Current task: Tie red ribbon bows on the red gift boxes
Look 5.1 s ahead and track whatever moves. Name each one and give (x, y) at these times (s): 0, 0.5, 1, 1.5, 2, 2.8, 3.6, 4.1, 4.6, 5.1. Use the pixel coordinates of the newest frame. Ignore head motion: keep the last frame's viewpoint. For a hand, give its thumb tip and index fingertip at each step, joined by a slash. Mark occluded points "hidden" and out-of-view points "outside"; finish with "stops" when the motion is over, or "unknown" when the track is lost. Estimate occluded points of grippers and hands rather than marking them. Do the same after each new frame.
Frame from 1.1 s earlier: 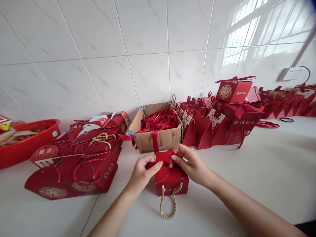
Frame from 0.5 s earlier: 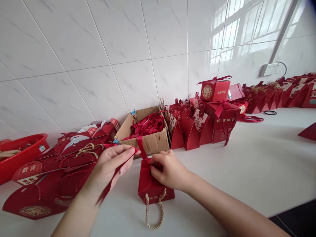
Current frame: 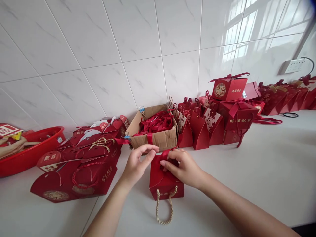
red gift box with gold rope handle: (166, 179) (163, 182) (163, 182) (164, 182) (164, 182) (162, 182) (160, 184) (160, 184) (159, 186) (162, 186)
red satin ribbon: (164, 157) (162, 159) (163, 160) (162, 162) (163, 164) (163, 160) (165, 165) (164, 164) (164, 165) (165, 171)
left hand: (156, 151)/(159, 150) (160, 163)/(158, 157) (163, 163)/(162, 162) (161, 162)/(160, 162) (161, 164)/(160, 163) (163, 163)/(162, 163) (160, 164)/(159, 165) (160, 162)/(160, 162) (158, 165)/(158, 168) (156, 166)/(159, 166)
right hand: (161, 162)/(166, 172) (163, 160)/(166, 157) (164, 160)/(165, 158) (163, 166)/(162, 165) (162, 163)/(165, 172) (163, 158)/(165, 171) (163, 159)/(169, 173) (163, 159)/(164, 172) (162, 159)/(164, 170) (170, 157)/(168, 151)

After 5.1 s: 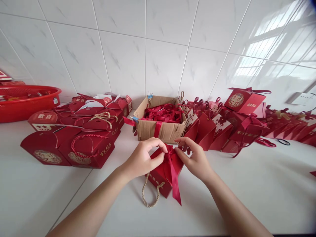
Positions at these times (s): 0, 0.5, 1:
left hand: (162, 154)/(166, 154) (164, 152)/(170, 157) (164, 150)/(170, 142)
right hand: (177, 148)/(175, 143) (178, 147)/(177, 151) (171, 158)/(166, 150)

